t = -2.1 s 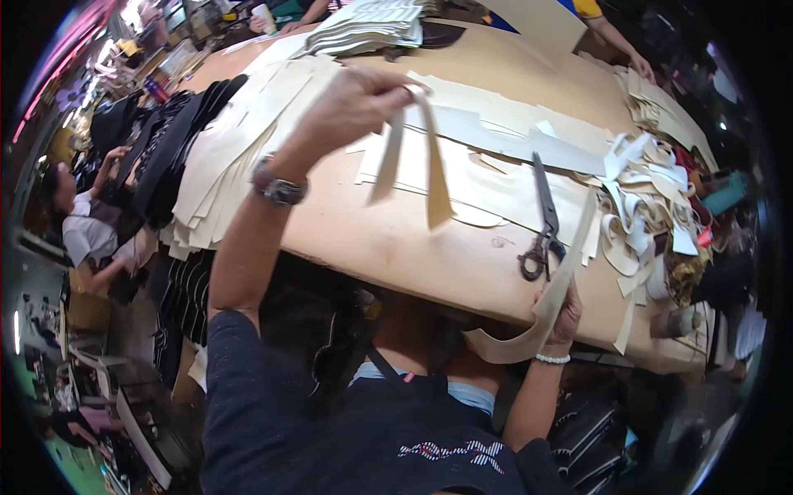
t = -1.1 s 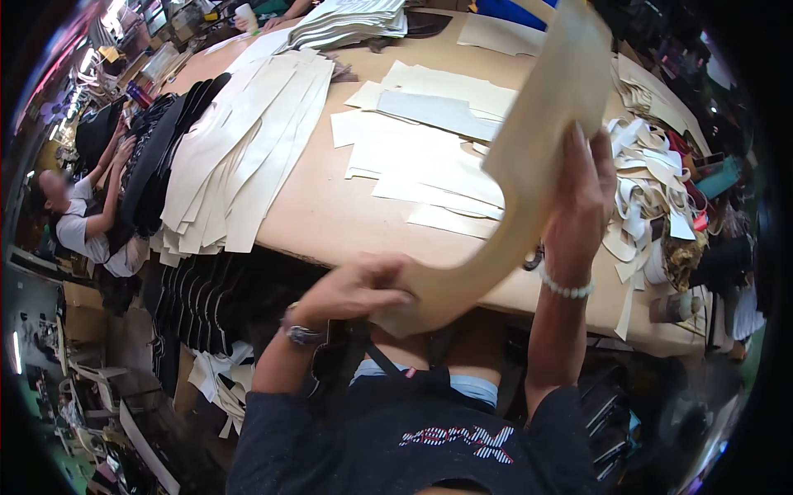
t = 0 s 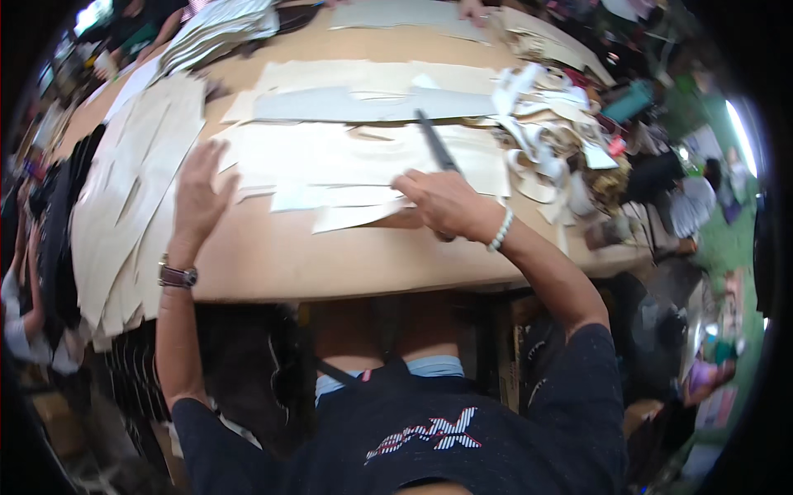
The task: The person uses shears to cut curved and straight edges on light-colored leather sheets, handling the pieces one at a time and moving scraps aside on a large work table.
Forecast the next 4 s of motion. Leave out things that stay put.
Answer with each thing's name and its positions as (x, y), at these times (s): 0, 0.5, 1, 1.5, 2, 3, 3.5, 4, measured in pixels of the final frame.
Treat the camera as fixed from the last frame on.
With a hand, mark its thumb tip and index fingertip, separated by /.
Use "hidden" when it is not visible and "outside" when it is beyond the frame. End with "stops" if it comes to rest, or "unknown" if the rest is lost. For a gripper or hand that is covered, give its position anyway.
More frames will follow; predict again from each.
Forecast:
cream leather offcut strip: (369, 215) (573, 51) hidden hidden hidden hidden hidden hidden
notched cream leather panel: (337, 197) (335, 161) (149, 224) (146, 233) (166, 238) (76, 171) (100, 208) (101, 191)
left hand: (234, 176)/(223, 142) (325, 159)/(307, 133) (218, 162)/(201, 141) (176, 214)/(162, 212) (182, 220)/(170, 227) (69, 154)/(61, 153) (117, 171)/(111, 156) (289, 153)/(296, 127)
right hand: (420, 200)/(404, 187) (588, 29)/(594, 28) (543, 71)/(543, 46) (446, 209)/(448, 190) (448, 209)/(452, 194) (448, 208)/(452, 194) (460, 215)/(461, 195) (451, 217)/(459, 196)

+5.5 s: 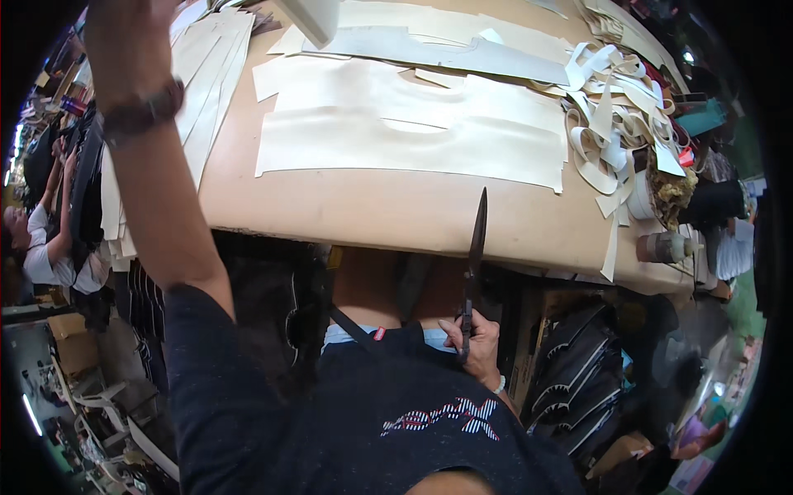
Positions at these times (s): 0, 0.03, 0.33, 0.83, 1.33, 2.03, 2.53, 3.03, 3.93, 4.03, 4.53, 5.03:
large black shears: (472, 275) (473, 275) (436, 288) (422, 294) (425, 278) (425, 276) (424, 273) (417, 281) (418, 270) stops
wide notched cream leather sheet: (307, 19) (312, 21) (341, 139) (347, 135) (351, 144) (353, 142) (353, 142) (345, 158) (349, 172) stops
left hand: outside outside (346, 170)/(328, 132) (377, 185)/(346, 136) (390, 200)/(361, 143) (390, 208)/(364, 151) (392, 212)/(368, 154) (360, 172)/(330, 121) (366, 215)/(344, 155) (367, 216)/(345, 156) (367, 217)/(342, 158) (354, 187)/(336, 131)
right hand: (443, 325)/(453, 331) (443, 325)/(453, 331) (414, 351)/(432, 347) (397, 372)/(421, 347) (390, 361)/(420, 339) (389, 356)/(418, 338) (392, 346)/(417, 340) (392, 350)/(414, 347) (385, 349)/(411, 334) (384, 348)/(411, 335) (384, 341)/(409, 337) (389, 354)/(411, 338)

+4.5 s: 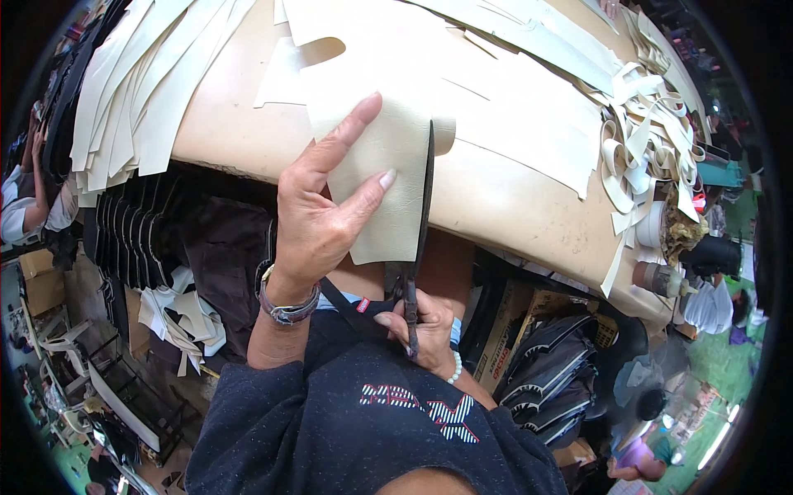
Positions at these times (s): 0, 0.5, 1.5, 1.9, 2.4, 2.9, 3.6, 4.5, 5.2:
large black shears: (419, 245) (421, 245) (425, 237) (424, 238) (420, 247) (428, 243) (430, 243) (428, 243) (435, 240)
wide notched cream leather sheet: (389, 120) (388, 121) (402, 132) (400, 134) (398, 136) (408, 153) (418, 166) (416, 177) (425, 168)
left hand: (386, 178)/(371, 100) (377, 137)/(368, 66) (384, 178)/(384, 106) (381, 177)/(378, 102) (407, 157)/(416, 103) (414, 178)/(427, 115) (413, 195)/(432, 133) (410, 204)/(432, 139) (424, 188)/(437, 134)
right hand: (371, 320)/(398, 318) (377, 336)/(399, 318) (383, 305)/(402, 311) (383, 305)/(401, 316) (383, 334)/(405, 321) (384, 335)/(403, 312) (382, 325)/(409, 316) (387, 311)/(404, 318) (389, 322)/(414, 315)

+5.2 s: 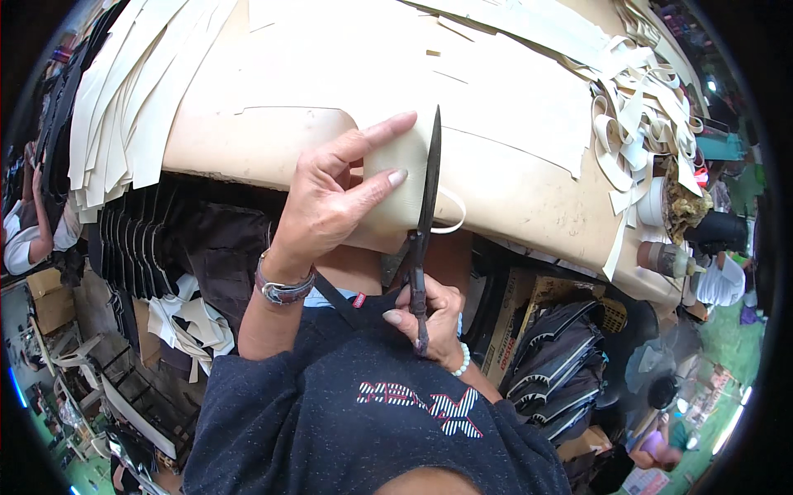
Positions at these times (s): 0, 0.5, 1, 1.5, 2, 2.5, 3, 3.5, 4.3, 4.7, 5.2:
large black shears: (423, 230) (425, 233) (424, 233) (422, 233) (416, 239) (423, 233) (419, 231) (419, 234) (424, 212) (419, 214) (409, 213)
wide notched cream leather sheet: (398, 156) (399, 167) (401, 170) (400, 174) (391, 162) (391, 157) (390, 159) (394, 162) (395, 134) (392, 134) (387, 115)
left hand: (398, 176)/(407, 120) (402, 186)/(416, 129) (406, 196)/(412, 139) (401, 195)/(408, 132) (381, 139)/(359, 76) (383, 182)/(363, 116) (384, 186)/(367, 124) (384, 191)/(368, 125) (383, 221)/(374, 162) (382, 219)/(372, 161) (331, 165)/(334, 109)
right hand: (378, 316)/(406, 307) (377, 321)/(402, 305) (379, 312)/(405, 309) (382, 303)/(405, 310) (379, 324)/(403, 318) (376, 317)/(401, 307) (379, 303)/(399, 307) (373, 313)/(397, 311) (376, 288)/(394, 287) (375, 283)/(393, 289) (375, 287)/(392, 297)

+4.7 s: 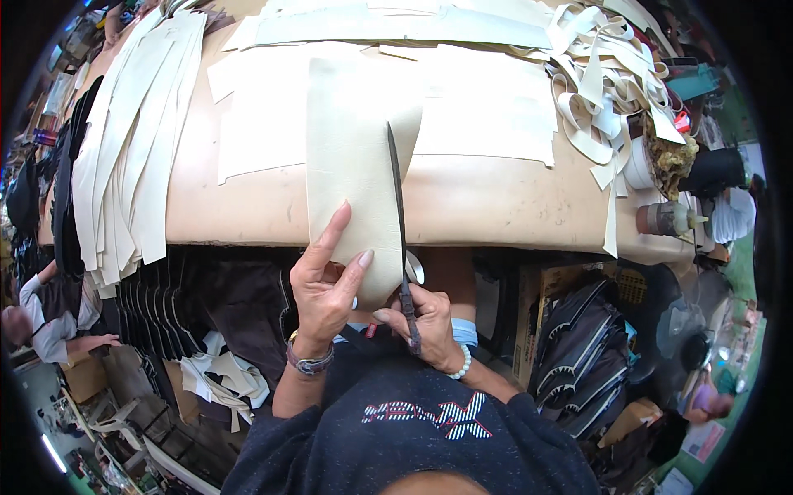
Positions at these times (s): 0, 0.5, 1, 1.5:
wide notched cream leather sheet: (357, 176) (343, 163) (362, 198) (366, 183)
left hand: (366, 256)/(344, 205) (305, 220)/(295, 170) (364, 180)/(364, 128) (374, 195)/(372, 143)
right hand: (374, 314)/(393, 315) (375, 317)/(394, 323) (386, 339)/(405, 330) (388, 335)/(410, 323)

